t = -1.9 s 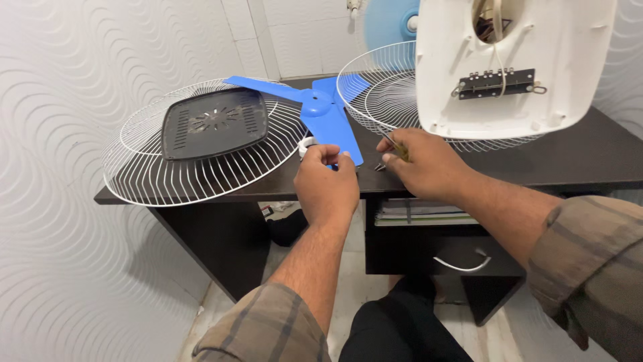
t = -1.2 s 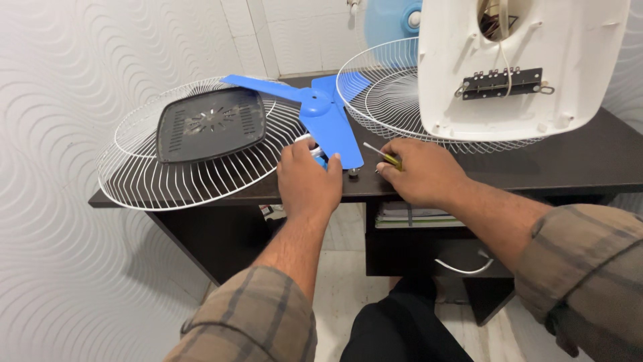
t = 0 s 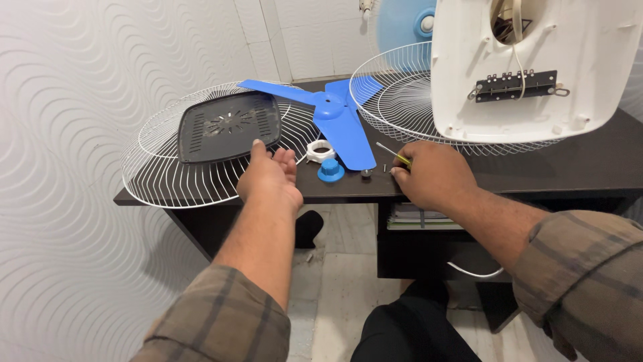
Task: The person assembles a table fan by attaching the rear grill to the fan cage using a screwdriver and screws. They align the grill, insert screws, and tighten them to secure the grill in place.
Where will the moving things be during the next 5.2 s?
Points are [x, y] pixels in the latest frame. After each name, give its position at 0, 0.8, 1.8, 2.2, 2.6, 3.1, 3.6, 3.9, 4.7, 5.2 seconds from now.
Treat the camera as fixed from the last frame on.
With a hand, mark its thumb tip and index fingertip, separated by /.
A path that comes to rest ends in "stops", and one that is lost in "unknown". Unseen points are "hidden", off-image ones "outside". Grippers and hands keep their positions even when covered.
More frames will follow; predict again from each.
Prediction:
black vented base cover: [229, 126] [216, 125] [345, 98] [407, 122] [407, 139] [386, 93] [458, 52] [509, 59] [505, 44] [509, 48]
yellow-handled screwdriver: [399, 157] [398, 158] [444, 144] [507, 160] [521, 153] [447, 195] [553, 137] [595, 132] [630, 79] [638, 78]
left hand: [257, 141]/[274, 152] [245, 132]/[259, 140] [400, 178]/[415, 184] [375, 183]/[380, 178] [364, 166]/[382, 159] [378, 131]/[385, 117] [432, 136]/[400, 115] [438, 135]/[407, 85] [444, 94]/[400, 66] [448, 105]/[402, 71]
right hand: [395, 173]/[400, 168] [394, 172]/[397, 168] [420, 150]/[414, 160] [476, 157]/[466, 163] [483, 155]/[505, 131] [434, 192]/[430, 148] [523, 119]/[517, 130] [535, 127]/[562, 116] [583, 68]/[595, 77] [584, 72]/[606, 78]

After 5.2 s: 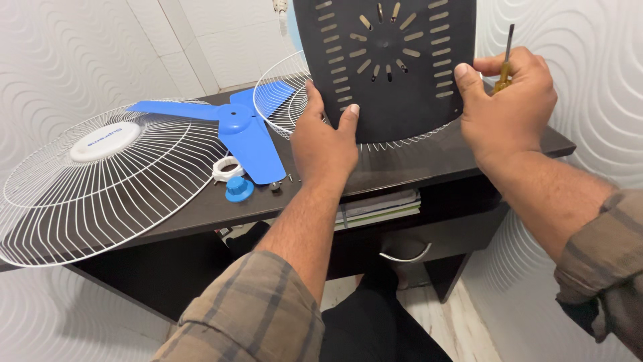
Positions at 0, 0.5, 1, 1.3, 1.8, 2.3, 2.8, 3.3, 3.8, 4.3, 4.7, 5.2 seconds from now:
black vented base cover: [386, 55] [381, 53] [384, 52] [380, 67] [367, 85] [394, 123] [419, 162] [385, 78] [385, 45] [386, 47] [383, 50] [382, 52]
yellow-handled screwdriver: [504, 70] [501, 69] [495, 74] [493, 84] [468, 140] [509, 136] [533, 116] [495, 129] [499, 90] [492, 89] stops
left hand: [353, 113]/[305, 83] [352, 111]/[303, 73] [352, 109]/[302, 69] [335, 110]/[326, 118] [364, 149]/[355, 146] [320, 151]/[320, 145] [354, 178]/[358, 177] [344, 145]/[331, 128] [347, 129]/[316, 84] [343, 129]/[302, 81] [341, 136]/[294, 82] [336, 138]/[295, 83]
right hand: [462, 69]/[480, 72] [458, 64]/[473, 57] [455, 69]/[481, 66] [453, 82]/[477, 76] [428, 138]/[438, 137] [476, 123]/[468, 123] [488, 103]/[492, 114] [445, 135]/[450, 123] [446, 99]/[479, 87] [449, 98]/[479, 101] [448, 101]/[473, 97] [446, 102]/[470, 99]

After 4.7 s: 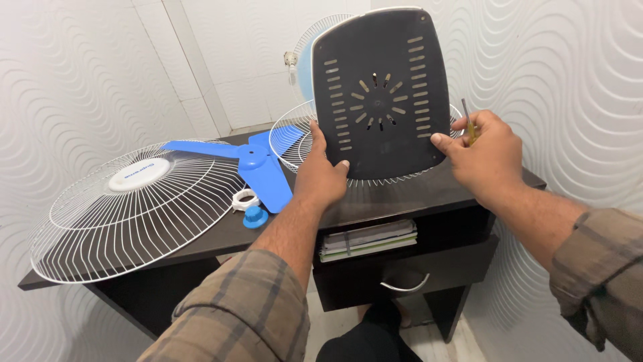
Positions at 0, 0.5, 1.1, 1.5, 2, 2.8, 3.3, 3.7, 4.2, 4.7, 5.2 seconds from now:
yellow-handled screwdriver: [470, 129] [469, 127] [459, 131] [461, 132] [466, 129] [470, 134] [483, 128] [407, 176] [338, 211] [328, 207] [329, 207]
left hand: [344, 166]/[305, 120] [340, 167]/[305, 121] [340, 162]/[317, 130] [340, 157]/[334, 152] [343, 156]/[336, 150] [336, 159]/[331, 144] [325, 163]/[316, 157] [324, 184]/[323, 186] [265, 230]/[244, 219] [275, 232]/[249, 220] [272, 223]/[255, 212]
right hand: [435, 138]/[456, 134] [434, 138]/[455, 136] [435, 133]/[435, 143] [436, 131]/[436, 143] [441, 120]/[441, 140] [443, 122]/[445, 139] [465, 109]/[471, 143] [382, 168]/[403, 192] [326, 220]/[324, 207] [321, 224]/[326, 203] [322, 226]/[330, 211]

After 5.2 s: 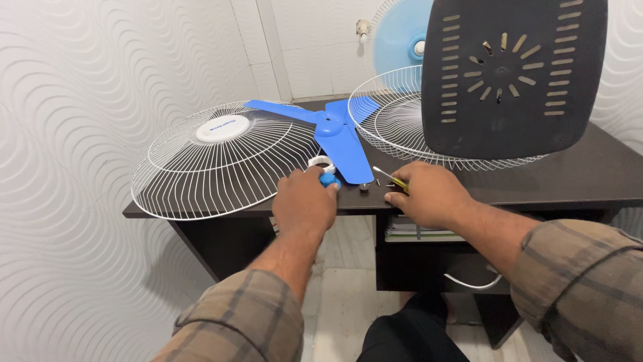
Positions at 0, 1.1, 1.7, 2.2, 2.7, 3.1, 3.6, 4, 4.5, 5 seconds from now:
yellow-handled screwdriver: [397, 181] [399, 178] [409, 174] [472, 163] [557, 160] [569, 157] [580, 153] [583, 149] [577, 152] [554, 180]
small silver screw: [390, 185] [389, 184] [413, 174] [435, 165] [509, 144] [522, 140] hidden hidden hidden hidden
left hand: [338, 188]/[321, 175] [365, 191]/[359, 183] [363, 191]/[349, 175] [406, 183]/[400, 177] [496, 149]/[492, 147] [515, 146]/[517, 144] [525, 155]/[521, 145] [529, 160]/[526, 149] [523, 153]/[529, 142] [521, 150]/[527, 137]
right hand: [388, 199]/[396, 185] [390, 195]/[390, 184] [396, 187]/[403, 183] [434, 167]/[434, 170] [509, 149]/[505, 151] [523, 146]/[513, 148] [529, 141]/[523, 146] [530, 136]/[534, 146] stops

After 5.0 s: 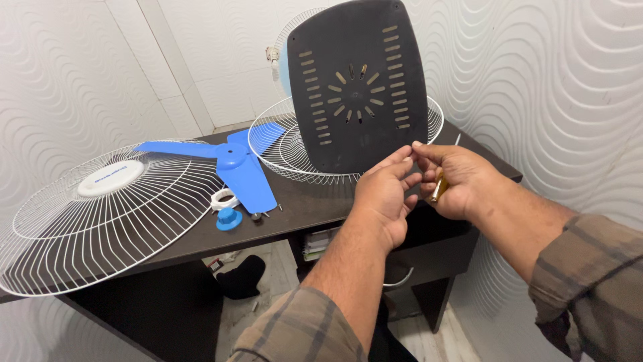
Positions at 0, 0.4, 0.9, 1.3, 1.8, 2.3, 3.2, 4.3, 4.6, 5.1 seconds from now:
yellow-handled screwdriver: [442, 181] [452, 143] [436, 138] [433, 139] [435, 142] [442, 159] [415, 183] [416, 183] [411, 171] [411, 185]
left hand: [408, 161]/[413, 148] [406, 156]/[412, 146] [394, 146]/[413, 148] [324, 178]/[310, 169] [336, 170]/[317, 153] [335, 175]/[303, 163] [422, 196]/[423, 210] [413, 174]/[427, 188] [420, 176]/[414, 192] [408, 168]/[419, 191]
right hand: [418, 144]/[423, 153] [423, 145]/[427, 145] [415, 149]/[419, 142] [417, 150]/[419, 144] [415, 147]/[429, 156] [421, 159]/[427, 167] [415, 172]/[407, 184] [413, 158]/[416, 172] [413, 162]/[403, 173] [412, 156]/[411, 166]

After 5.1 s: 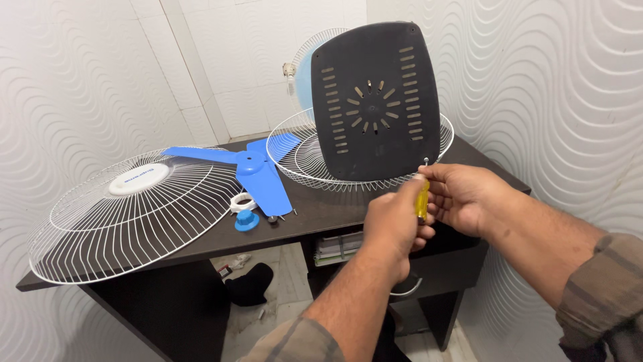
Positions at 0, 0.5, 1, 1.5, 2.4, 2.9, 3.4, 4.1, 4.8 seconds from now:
yellow-handled screwdriver: [422, 195] [422, 189] [421, 181] [417, 188] [424, 180] [422, 187] [426, 182] [419, 187] [423, 179]
left hand: [419, 178]/[429, 201] [426, 186]/[428, 197] [432, 186]/[413, 193] [409, 182]/[437, 193] [433, 182]/[427, 200] [417, 180]/[423, 197] [444, 191]/[429, 205] [410, 182]/[445, 191] [420, 177]/[431, 197]

